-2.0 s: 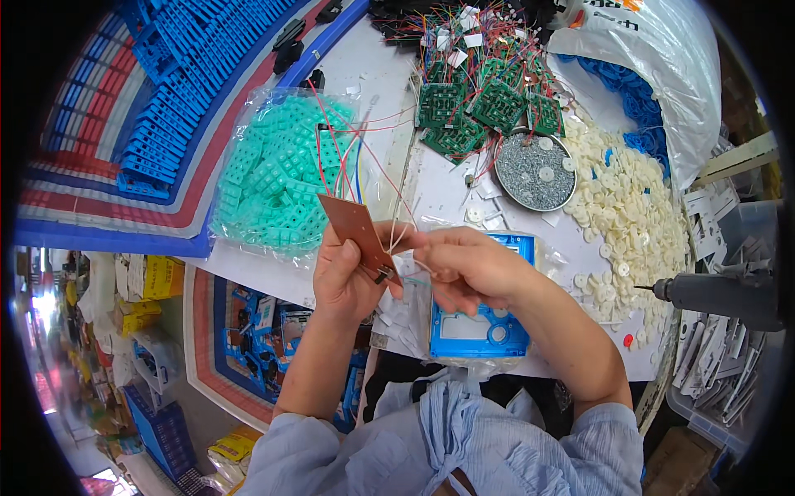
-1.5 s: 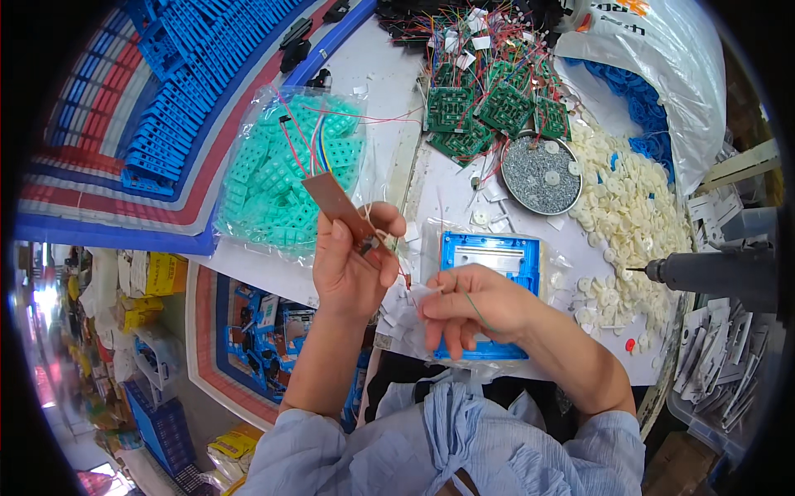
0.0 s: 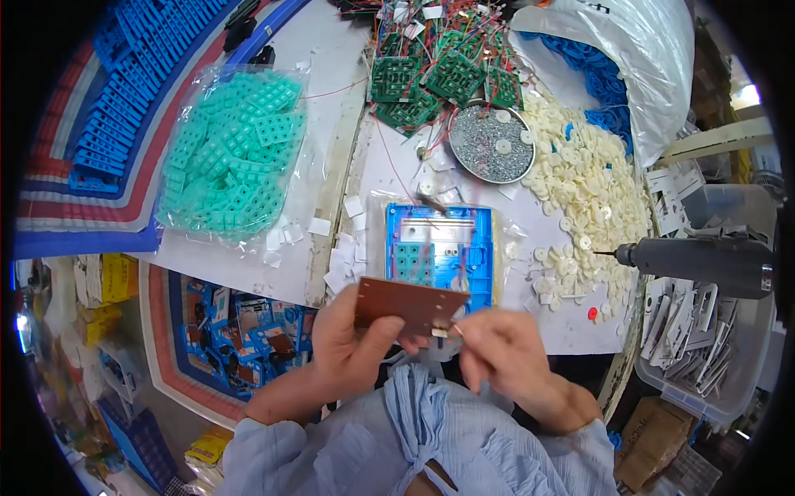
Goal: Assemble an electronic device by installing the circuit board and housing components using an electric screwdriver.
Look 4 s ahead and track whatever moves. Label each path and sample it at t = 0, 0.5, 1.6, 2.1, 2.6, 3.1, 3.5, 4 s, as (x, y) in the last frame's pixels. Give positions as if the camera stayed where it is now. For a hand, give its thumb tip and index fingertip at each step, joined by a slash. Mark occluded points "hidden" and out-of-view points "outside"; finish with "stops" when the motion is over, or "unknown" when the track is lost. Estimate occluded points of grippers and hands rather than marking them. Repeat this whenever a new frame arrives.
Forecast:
brown circuit board with wires: (409, 308) (448, 337) (404, 262) (410, 262) stops
left hand: (391, 319)/(407, 293) (429, 392)/(441, 346) (400, 347)/(398, 300) (396, 348)/(398, 298) (462, 150)/(459, 142) (487, 130)/(479, 127) (435, 244)/(431, 238) (407, 305)/(406, 306)
right hand: (468, 334)/(445, 338) (479, 351)/(472, 334) (433, 264)/(435, 211) (429, 349)/(427, 287) (418, 348)/(421, 287) (420, 346)/(423, 287) (422, 346)/(422, 287) (717, 298)/(744, 220)

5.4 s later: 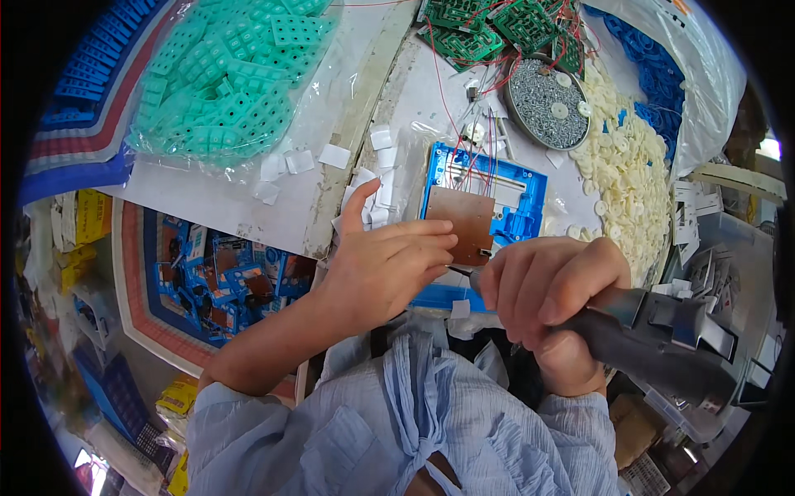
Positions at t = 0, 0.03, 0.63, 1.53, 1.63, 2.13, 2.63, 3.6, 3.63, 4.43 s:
brown circuit board with wires: (458, 226) (459, 226) (459, 225) (493, 221) (493, 221) (493, 221) (469, 223) (452, 228) stops
gray electric screwdriver: (615, 329) (615, 329) (600, 356) (671, 313) (673, 307) (647, 277) (665, 298) (617, 251) (617, 251) (721, 206)
left hand: (435, 270)/(441, 263) (435, 270)/(439, 262) (435, 275)/(437, 262) (522, 136)/(521, 123) (518, 94)/(520, 88) (549, 106)/(533, 100) (452, 244)/(463, 232) (429, 275)/(422, 250) (430, 274)/(423, 250) (444, 319)/(450, 302)
right hand: (535, 367)/(556, 313) (535, 365)/(557, 313) (476, 343)/(515, 319) (658, 362)/(659, 303) (661, 345)/(659, 287) (563, 275)/(590, 245) (623, 358)/(627, 289) (479, 240)/(523, 215) (467, 242)/(516, 217) (724, 248)/(751, 211)

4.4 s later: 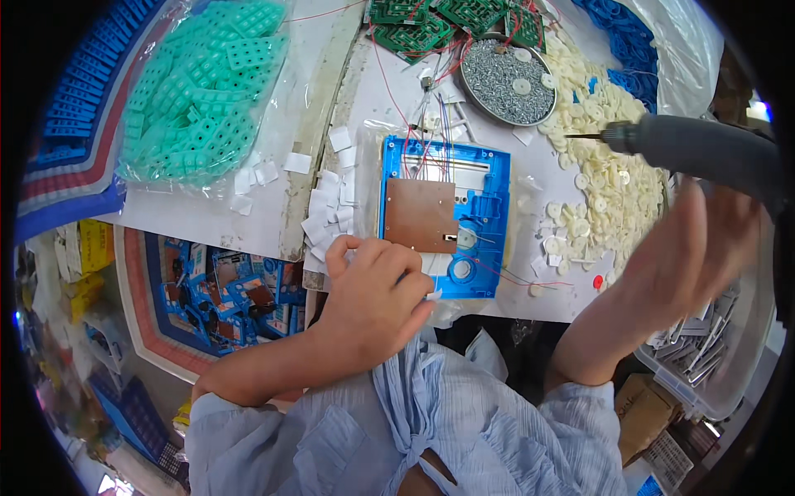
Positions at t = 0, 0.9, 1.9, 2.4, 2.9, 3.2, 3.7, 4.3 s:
left hand: (423, 309)/(424, 292) (401, 261)/(401, 249) (392, 258)/(400, 246) (397, 257)/(400, 251) (411, 262)/(413, 260) (409, 263)/(411, 258) (405, 264)/(407, 261) (411, 267)/(418, 247)
right hand: (710, 201)/(738, 156) (437, 244)/(431, 232) (435, 238)/(431, 234) (436, 243)/(435, 231) (438, 268)/(447, 257) (435, 269)/(445, 258) (442, 273)/(445, 258) (438, 272)/(438, 252)

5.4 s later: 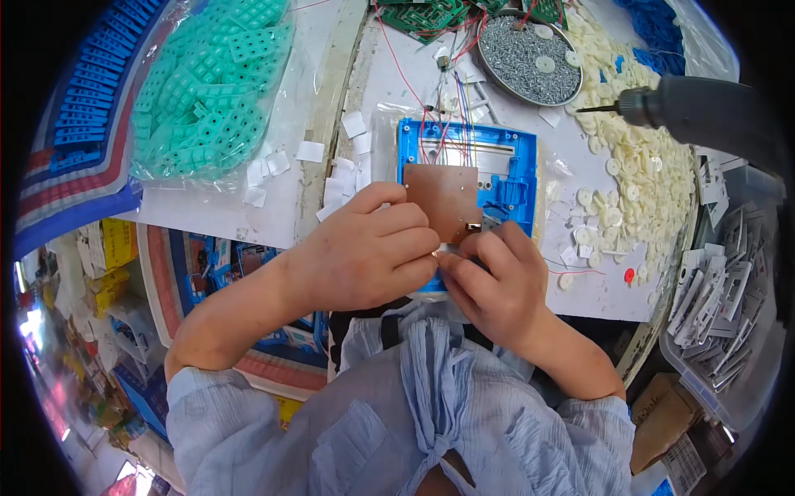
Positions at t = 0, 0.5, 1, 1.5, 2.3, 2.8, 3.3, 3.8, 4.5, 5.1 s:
small white backing paper square: (439, 252) (410, 248) (378, 243) hidden hidden hidden hidden hidden hidden hidden
left hand: (411, 270)/(419, 263) (413, 278)/(407, 275) (349, 266)/(364, 244) (364, 252)/(360, 253) (446, 264)/(439, 261) (475, 294)/(489, 270) (456, 302)/(469, 288) (457, 302)/(479, 293) (467, 305)/(494, 290) (468, 307)/(493, 289)
right hand: (453, 270)/(451, 261) (456, 292)/(449, 259) (447, 308)/(450, 271) (442, 312)/(429, 250) (488, 287)/(489, 240) (514, 297)/(516, 275) (505, 296)/(506, 278) (503, 298)/(501, 276) (514, 286)/(509, 280) (516, 284)/(521, 277)

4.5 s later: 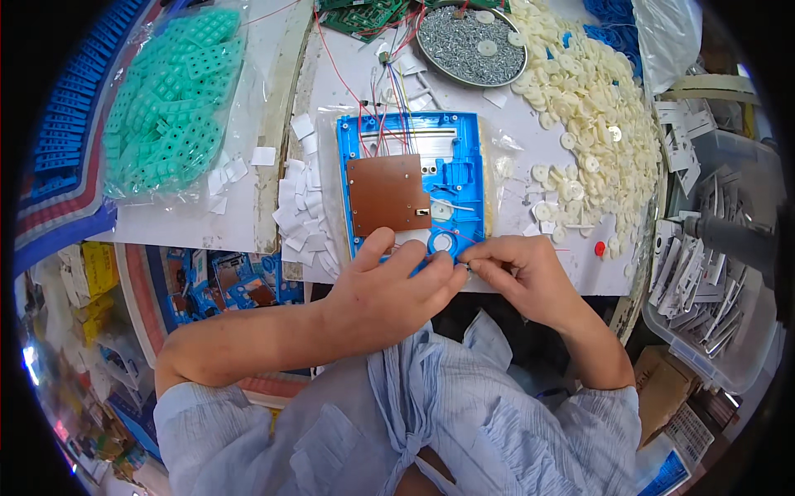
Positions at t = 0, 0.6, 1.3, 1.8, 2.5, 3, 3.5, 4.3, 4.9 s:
left hand: (429, 291)/(453, 272) (430, 293)/(453, 272) (360, 281)/(376, 267) (369, 284)/(367, 267) (380, 290)/(395, 271) (439, 269)/(433, 261) (452, 264)/(440, 255) (454, 257)/(446, 250) (375, 178)/(386, 150)
right hand: (476, 268)/(470, 262) (476, 265)/(481, 258) (481, 266)/(479, 264) (472, 273)/(481, 263) (475, 279)/(479, 265) (476, 279)/(475, 266) (467, 276)/(476, 268) (477, 253)/(480, 239) (409, 129)/(422, 115)

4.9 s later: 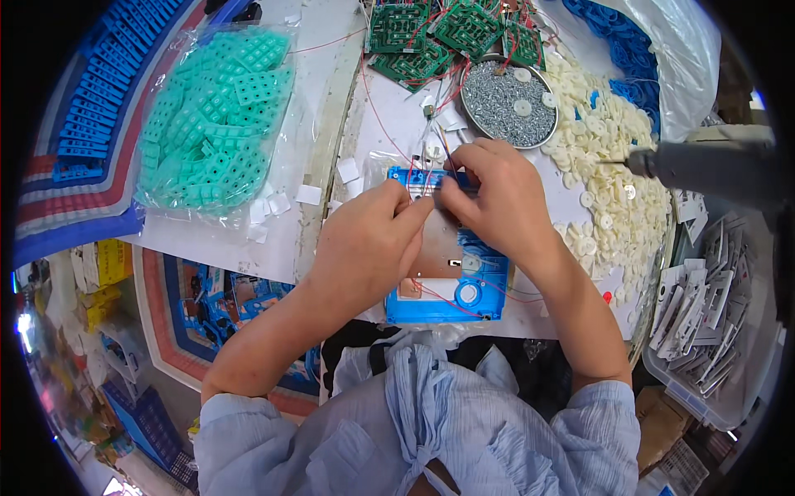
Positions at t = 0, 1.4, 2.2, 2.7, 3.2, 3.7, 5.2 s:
left hand: (414, 228)/(427, 203) (404, 209)/(411, 193) (312, 88)/(279, 65) (433, 190)/(442, 170) (440, 206)/(447, 184) (456, 206)/(453, 199) (456, 212)/(451, 205)
right hand: (448, 185)/(460, 172) (441, 277)/(434, 259) (433, 281)/(425, 263) (465, 239)/(462, 220) (488, 202)/(492, 199) (483, 261)/(488, 255) (477, 230)/(477, 221)

